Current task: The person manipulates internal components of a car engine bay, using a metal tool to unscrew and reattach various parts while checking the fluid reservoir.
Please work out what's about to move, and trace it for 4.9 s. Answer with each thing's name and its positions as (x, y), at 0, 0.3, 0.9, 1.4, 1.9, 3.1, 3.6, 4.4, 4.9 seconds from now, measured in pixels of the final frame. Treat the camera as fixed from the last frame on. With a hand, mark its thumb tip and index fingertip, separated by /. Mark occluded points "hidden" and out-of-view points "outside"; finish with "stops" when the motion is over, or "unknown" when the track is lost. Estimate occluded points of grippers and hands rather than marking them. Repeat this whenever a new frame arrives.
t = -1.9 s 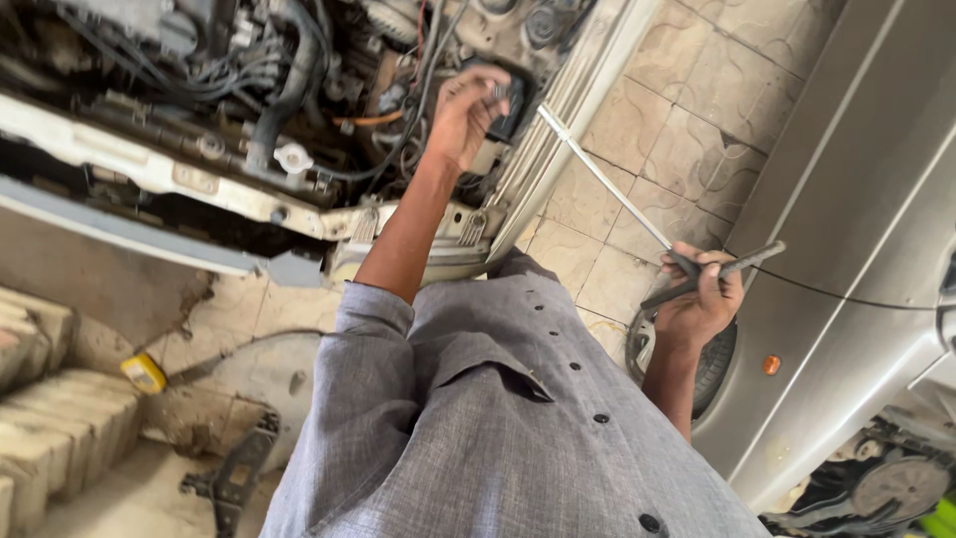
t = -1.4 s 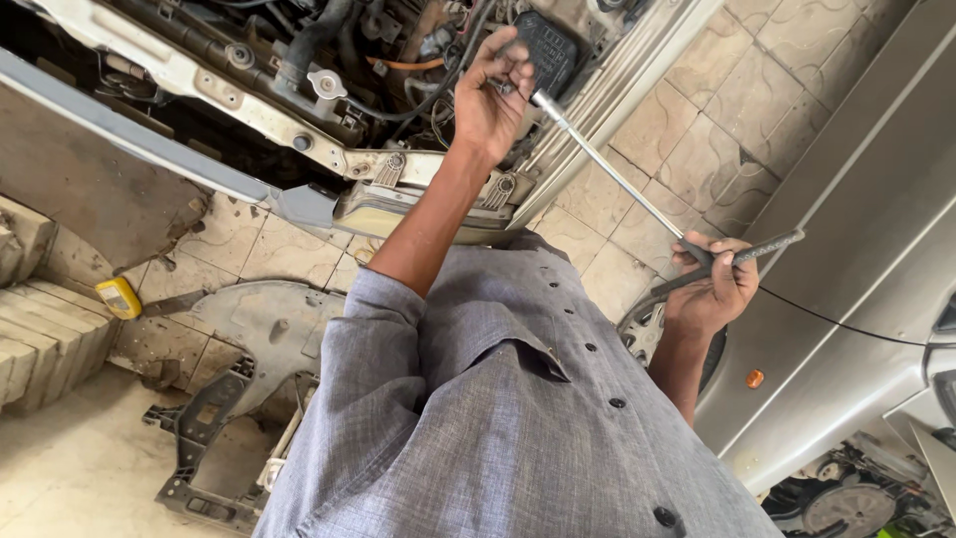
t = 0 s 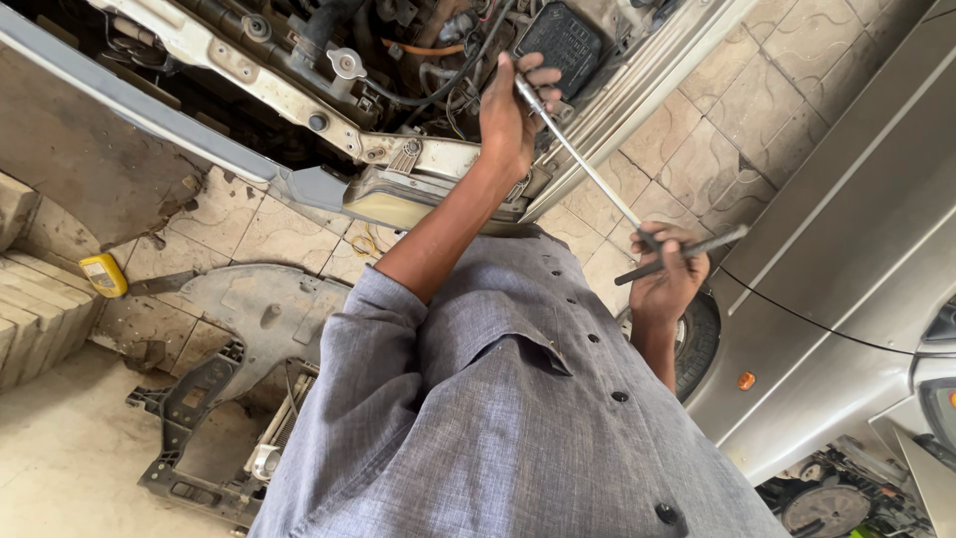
T-handle socket wrench: (615, 200) (581, 195) (526, 181) (507, 145) (502, 134) (516, 146) (487, 121) (510, 156) (514, 153)
left hand: (505, 57)/(539, 59) (507, 83)/(521, 92) (486, 98)/(483, 105) (491, 82)/(475, 75) (502, 91)/(496, 89) (504, 108)/(504, 106) unknown
right hand: (670, 241)/(664, 235) (610, 242)/(607, 232) (531, 210)/(525, 205) (497, 149)/(498, 143) (497, 132)/(491, 122) (509, 147)/(500, 138) (494, 160)/(479, 141) (501, 150)/(482, 132) (506, 148)/(498, 145)

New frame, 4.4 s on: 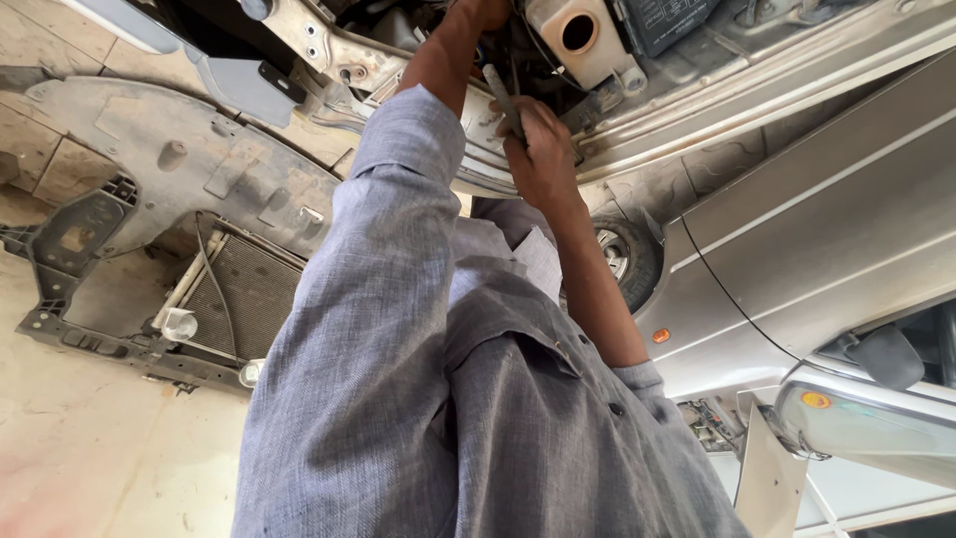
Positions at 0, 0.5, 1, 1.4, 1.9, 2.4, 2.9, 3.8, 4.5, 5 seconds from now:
T-handle socket wrench: (511, 99) (517, 95) (513, 99) (512, 98) (545, 81) (527, 55) (588, 68) (565, 81) (531, 82) (521, 71)
left hand: (498, 18)/(501, 16) (496, 15)/outside (502, 12)/outside (504, 19)/outside (495, 9)/outside (499, 12)/outside (529, 54)/(526, 41) (530, 142)/(524, 102) (404, 129)/(402, 102) (417, 119)/(396, 73)
right hand: (517, 140)/(498, 112) (522, 137)/(515, 132) (514, 134)/(506, 119) (516, 127)/(502, 108) (530, 96)/(527, 94) (526, 71)/(525, 67) (593, 57)/(601, 56) (565, 94)/(585, 54) (538, 100)/(568, 37) (543, 68)/(550, 26)

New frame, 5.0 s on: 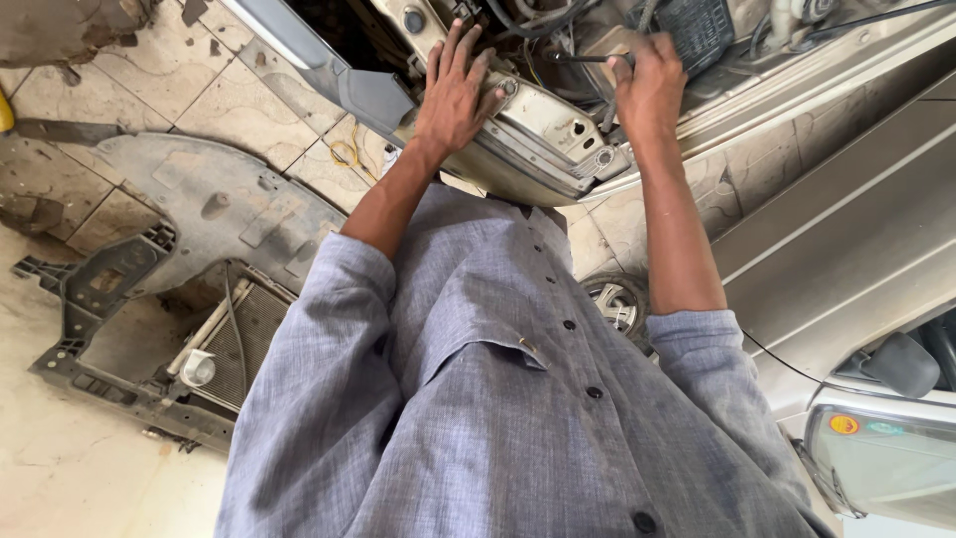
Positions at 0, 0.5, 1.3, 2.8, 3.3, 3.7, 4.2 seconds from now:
T-handle socket wrench: (600, 60) (608, 43) (610, 10) (608, 36) (605, 21) (594, 31) (600, 43)
right hand: (621, 58)/(632, 23) (609, 52)/(642, 23) (634, 43)/outside (628, 34)/(629, 11) (603, 25)/(594, 2) (605, 37)/(620, 9) (616, 60)/(592, 20)

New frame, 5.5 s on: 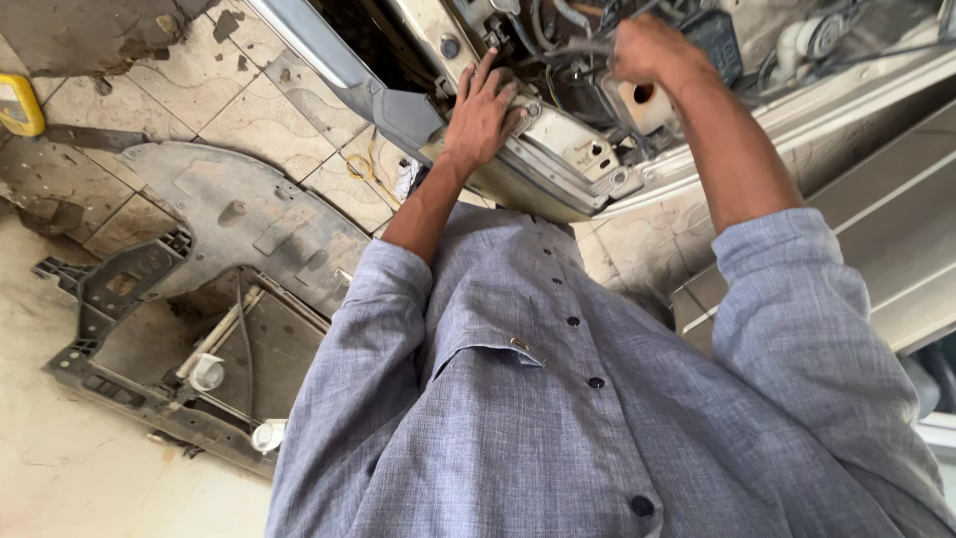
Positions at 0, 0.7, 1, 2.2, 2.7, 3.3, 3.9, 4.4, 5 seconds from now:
T-handle socket wrench: (597, 55) (638, 52) (632, 34) (613, 69) (624, 72) (618, 38) (619, 66) (627, 75) (629, 71)
right hand: (613, 73)/(623, 61) (623, 33)/(628, 46) (632, 34)/(653, 0) (628, 90)/(613, 57) (626, 66)/(619, 57) (630, 73)/(641, 33) (621, 76)/(631, 56) (641, 84)/(625, 45) (639, 86)/(634, 69)

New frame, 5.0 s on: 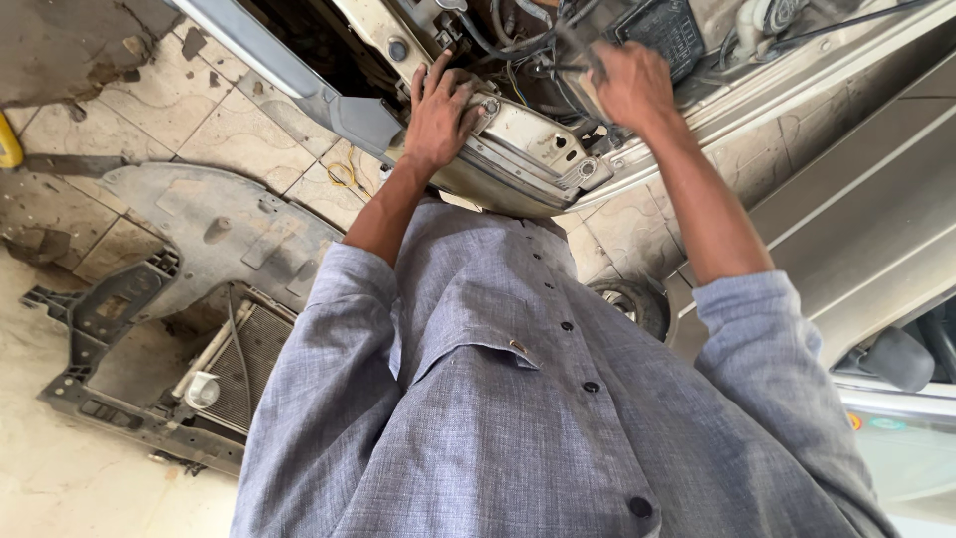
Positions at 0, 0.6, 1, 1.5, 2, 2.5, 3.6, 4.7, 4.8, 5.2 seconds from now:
T-handle socket wrench: (586, 57) (726, 69) (801, 158) (834, 182) (838, 172) (800, 179) (798, 180) (542, 102) (532, 101) (527, 108)
left hand: (482, 109)/(475, 84) (514, 106)/(523, 88) (544, 67)/(543, 62) (549, 75)/(545, 69) (556, 78)/(550, 69) (561, 88)/(556, 75) (595, 89)/(612, 61) (552, 87)/(565, 121) (530, 75)/(546, 105) (526, 73)/(537, 101)
right hand: (598, 72)/(591, 55) (745, 78)/(754, 78) (842, 211)/(840, 228) (896, 248)/(896, 252) (905, 238)/(903, 240) (847, 222)/(849, 225) (855, 225)/(860, 225) (668, 153)/(674, 120) (664, 104)/(680, 67) (625, 112)/(638, 65)

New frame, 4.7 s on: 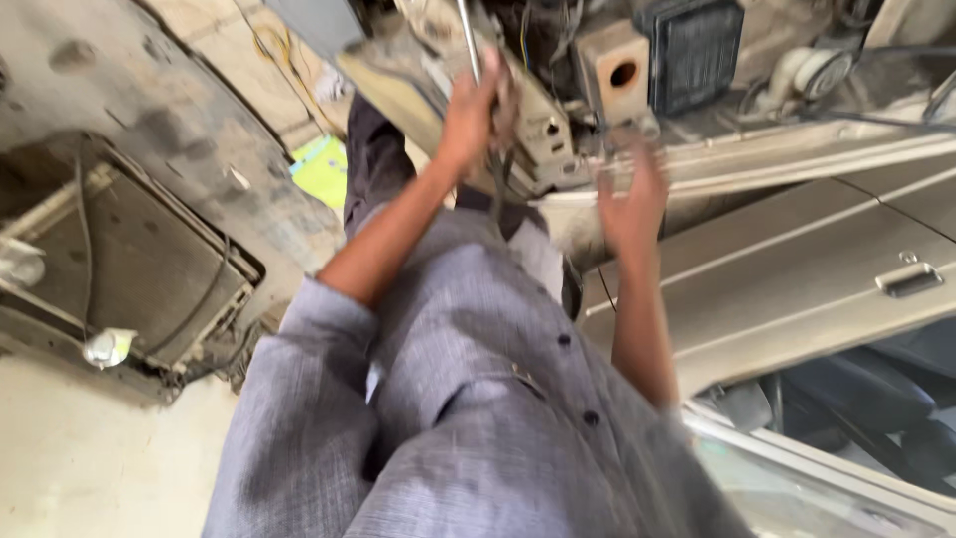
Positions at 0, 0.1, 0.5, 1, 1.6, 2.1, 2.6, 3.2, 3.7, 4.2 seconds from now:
T-handle socket wrench: (478, 75) (467, 68) (462, 71) (457, 69) (460, 70) (446, 65) (454, 68) (454, 79) stops
left hand: (493, 61)/(501, 104) (470, 34)/(484, 76) (469, 27)/(477, 64) (464, 20)/(475, 56) (474, 63)/(461, 48) (456, 78)/(447, 37) (464, 79)/(454, 37) (464, 86)/(452, 42) stops
right hand: (601, 172)/(617, 138) (615, 112)/(642, 77) (577, 99)/(605, 49) (584, 85)/(604, 56) (562, 54)/(551, 35) (556, 53)/(553, 42) (551, 57)/(551, 45) (543, 56)/(543, 48) (547, 51)/(546, 43) (539, 55)/(540, 45)

